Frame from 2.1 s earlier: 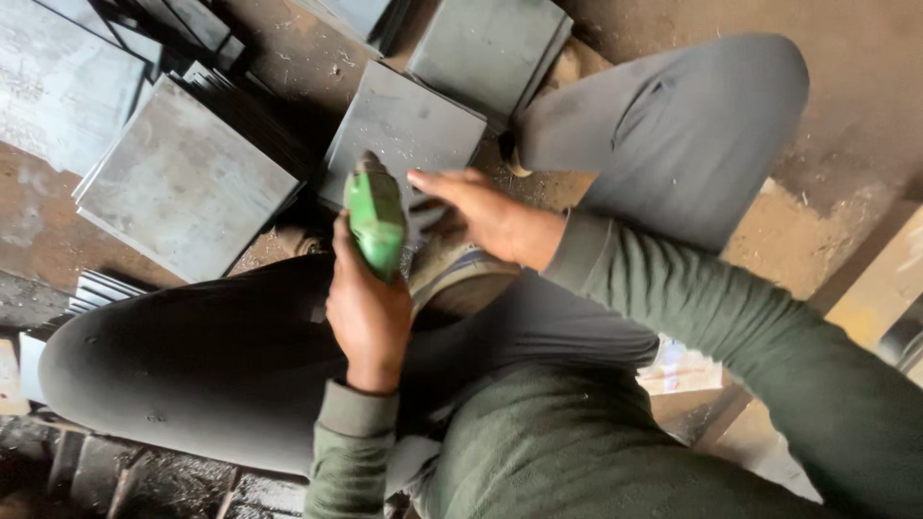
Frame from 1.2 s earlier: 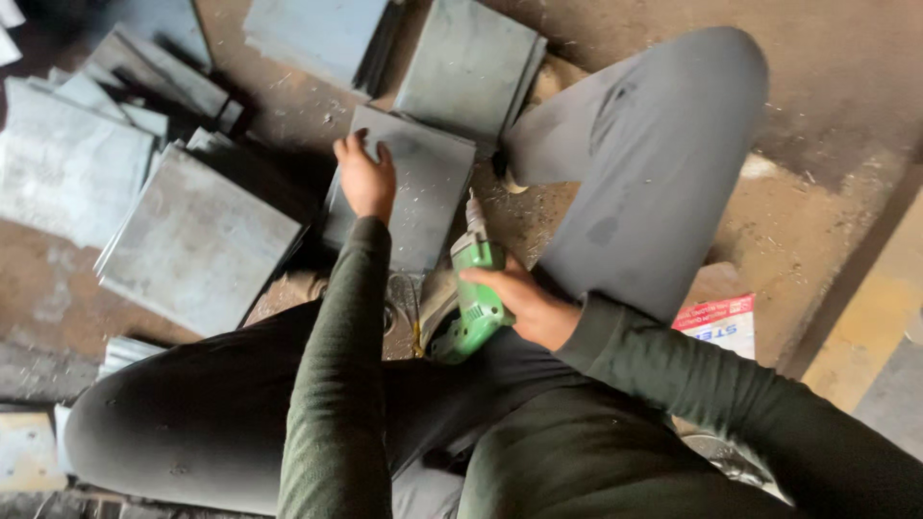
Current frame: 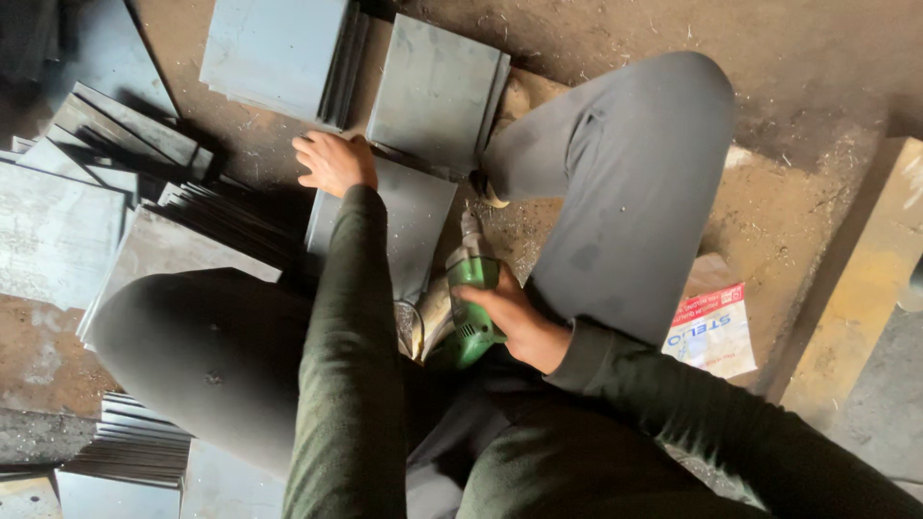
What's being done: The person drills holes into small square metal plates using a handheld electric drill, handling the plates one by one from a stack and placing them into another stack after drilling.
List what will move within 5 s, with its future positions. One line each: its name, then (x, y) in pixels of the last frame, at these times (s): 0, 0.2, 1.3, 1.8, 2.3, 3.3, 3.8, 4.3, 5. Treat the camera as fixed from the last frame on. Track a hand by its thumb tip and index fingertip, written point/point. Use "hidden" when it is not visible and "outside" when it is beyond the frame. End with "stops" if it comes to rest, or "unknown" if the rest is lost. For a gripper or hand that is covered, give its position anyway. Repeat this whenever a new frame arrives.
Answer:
green electric drill: (472, 296) (476, 288) (475, 277) (465, 272) (445, 283) (430, 290) (451, 280) (441, 284) (435, 297)
grey square metal plate: (389, 223) (394, 216) (409, 275) (349, 275) outside outside outside outside outside
left hand: (349, 141)/(326, 144) (351, 130)/(322, 137) (380, 257)/(380, 245) (303, 248)/(294, 240) outside outside outside (418, 471)/(422, 468) outside/(373, 503)
right hand: (457, 290)/(464, 267) (458, 284)/(463, 263) (464, 261)/(462, 243) (456, 251)/(451, 242) (430, 262)/(427, 258) (404, 277)/(405, 271) (425, 261)/(423, 263) (421, 270)/(422, 270) (402, 280)/(401, 283)

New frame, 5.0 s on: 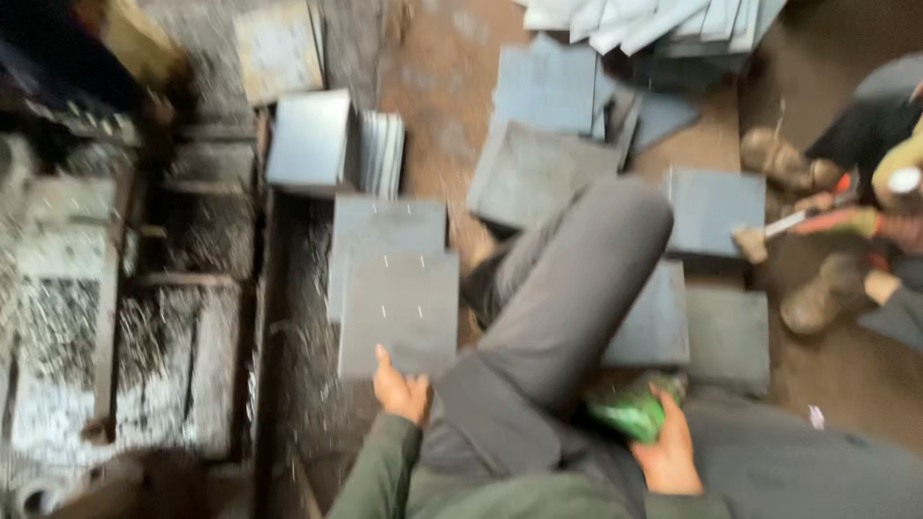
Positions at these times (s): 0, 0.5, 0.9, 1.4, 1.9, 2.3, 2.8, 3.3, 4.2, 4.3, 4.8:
green electric drill: (635, 411) (629, 408) (631, 404) (629, 402) (634, 397) (628, 389) (603, 381) (634, 403) (637, 394) (643, 392) (669, 383)
grey square metal plate: (399, 314) (386, 295) (380, 262) (383, 233) (383, 233) (383, 233) (383, 233) (383, 233) (396, 238) (404, 237) (501, 234)
left hand: (374, 341)/(394, 346) (367, 334)/(384, 338) (356, 307)/(376, 303) (425, 256)/(383, 234) (450, 248)/(430, 202) (434, 225)/(426, 192) (418, 206)/(413, 178) (379, 258)/(328, 230) (347, 308)/(334, 296) (354, 302)/(342, 292) (686, 405)/(707, 343)
right hand: (652, 382)/(639, 377) (642, 380)/(632, 375) (647, 381)/(638, 376) (646, 381)/(637, 375) (654, 378)/(644, 372) (647, 369)/(638, 364) (619, 359)/(610, 354) (650, 383)/(642, 376) (654, 377)/(650, 370) (658, 375)/(651, 368) (680, 369)/(665, 358)

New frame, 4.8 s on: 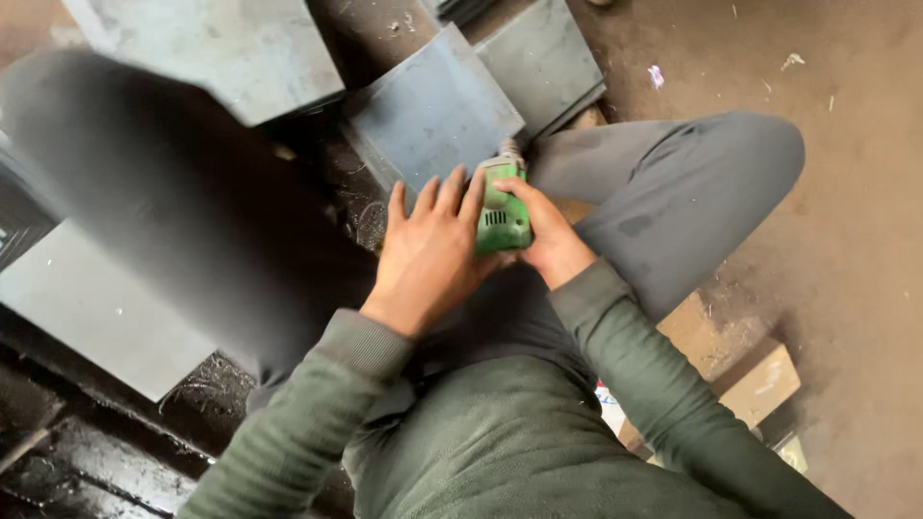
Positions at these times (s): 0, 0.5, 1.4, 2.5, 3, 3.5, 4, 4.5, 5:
green electric drill: (502, 206) (490, 213) (477, 212) (450, 184) stops
left hand: (504, 253)/(473, 177) (504, 261)/(469, 235) (501, 254)/(468, 241) (435, 214)/(428, 206) (435, 233)/(420, 222) (432, 231)/(418, 222) (430, 233)/(418, 223) (429, 236)/(416, 224) (427, 227)/(417, 217)
right hand: (500, 186)/(484, 184) (485, 194)/(470, 201) (479, 196)/(470, 209) (456, 226)/(444, 182) (450, 217)/(443, 182) (449, 215)/(441, 183) (449, 218)/(441, 188) (447, 218)/(438, 188) (445, 218)/(432, 191)

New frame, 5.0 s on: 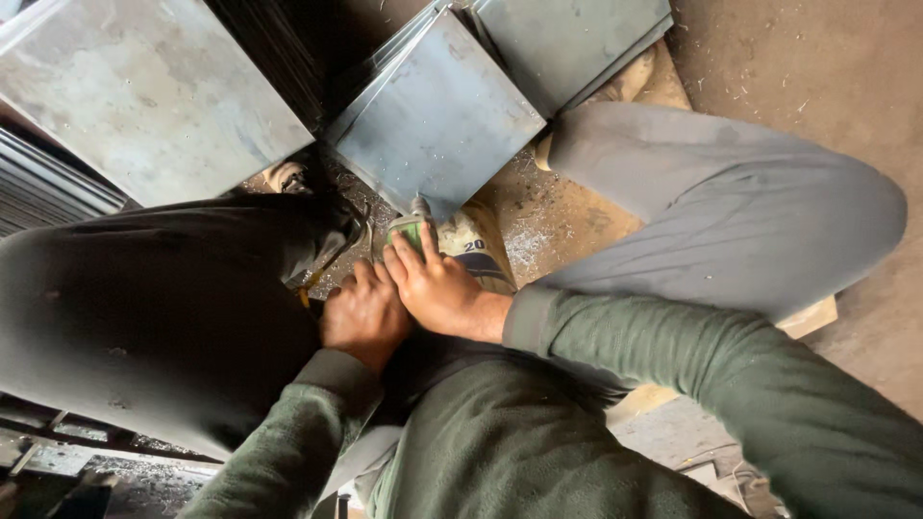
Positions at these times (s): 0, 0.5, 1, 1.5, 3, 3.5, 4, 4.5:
green electric drill: (408, 239) (404, 228) (397, 219) (398, 207) (415, 190) (421, 195) (426, 197) (429, 201)
left hand: (387, 289)/(377, 276) (392, 283)/(375, 269) (369, 272)/(355, 265) (371, 272)/(359, 257) (388, 252)/(372, 255) (411, 264)/(389, 254) (407, 263)/(389, 253) (409, 264)/(397, 251)
right hand: (404, 280)/(386, 251) (402, 268)/(388, 233) (378, 262)/(363, 228) (365, 244)/(359, 216) (394, 235)/(394, 206) (409, 237)/(409, 201) stops

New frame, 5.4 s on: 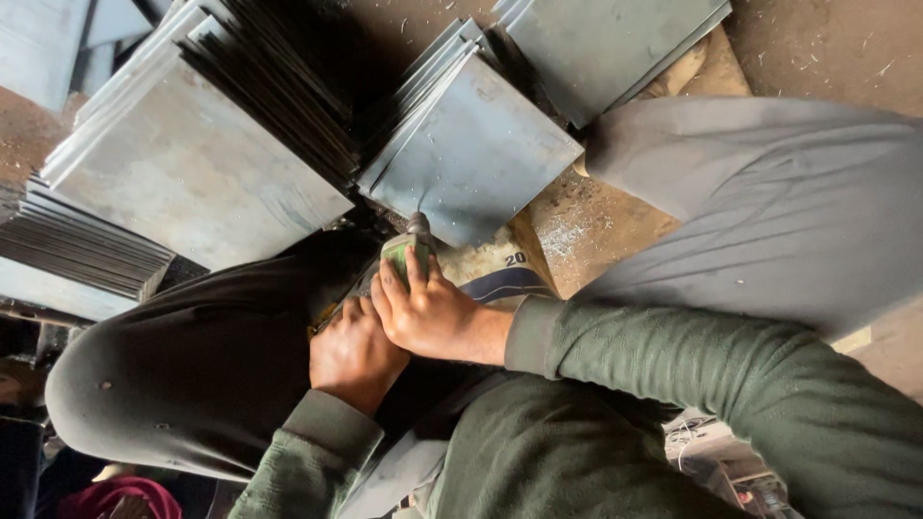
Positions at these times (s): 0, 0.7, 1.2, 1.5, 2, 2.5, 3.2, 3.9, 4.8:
green electric drill: (405, 259) (407, 262) (408, 260) (421, 268) (446, 230) (450, 218) (452, 215) (441, 264) (410, 238)
left hand: (391, 327)/(375, 318) (393, 322)/(381, 316) (390, 322)/(373, 312) (404, 332)/(386, 320) (421, 287)/(413, 282) (423, 278)/(411, 274) (431, 279)/(413, 272) (470, 322)/(434, 306) (474, 295)/(441, 289)
right hand: (389, 308)/(384, 274) (392, 308)/(384, 276) (394, 293)/(380, 273) (408, 302)/(397, 282) (433, 276)/(425, 244) (431, 265)/(424, 235) (429, 256)/(425, 225) (472, 299)/(420, 254) (398, 230)/(392, 226)

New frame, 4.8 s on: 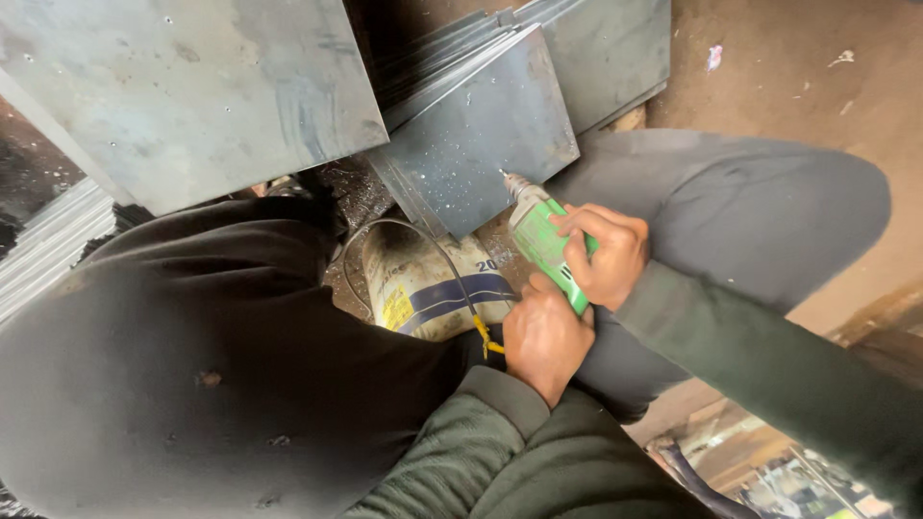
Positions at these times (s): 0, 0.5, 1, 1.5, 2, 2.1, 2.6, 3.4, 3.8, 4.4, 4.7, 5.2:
green electric drill: (549, 242) (545, 239) (546, 237) (543, 232) (545, 234) (544, 231) (541, 232) (548, 223) (550, 213) (550, 198) (548, 194) (549, 187)
left hand: (588, 304)/(550, 296) (589, 312)/(553, 300) (593, 314)/(561, 306) (594, 312)/(561, 302) (598, 310)/(568, 300) (596, 311)/(563, 300) (596, 308)/(565, 297) (602, 288)/(555, 265) (602, 281)/(556, 252) (597, 267)/(555, 237) stops
right hand: (575, 232)/(562, 226) (576, 229)/(564, 227) (575, 233)/(564, 229) (574, 231)/(554, 219) (576, 229)/(554, 221) (576, 228)/(558, 223) (574, 228)/(551, 219) (576, 190)/(569, 186) (562, 184)/(567, 170) (560, 171)/(567, 154) (561, 169)/(568, 152) (567, 160)/(574, 141)

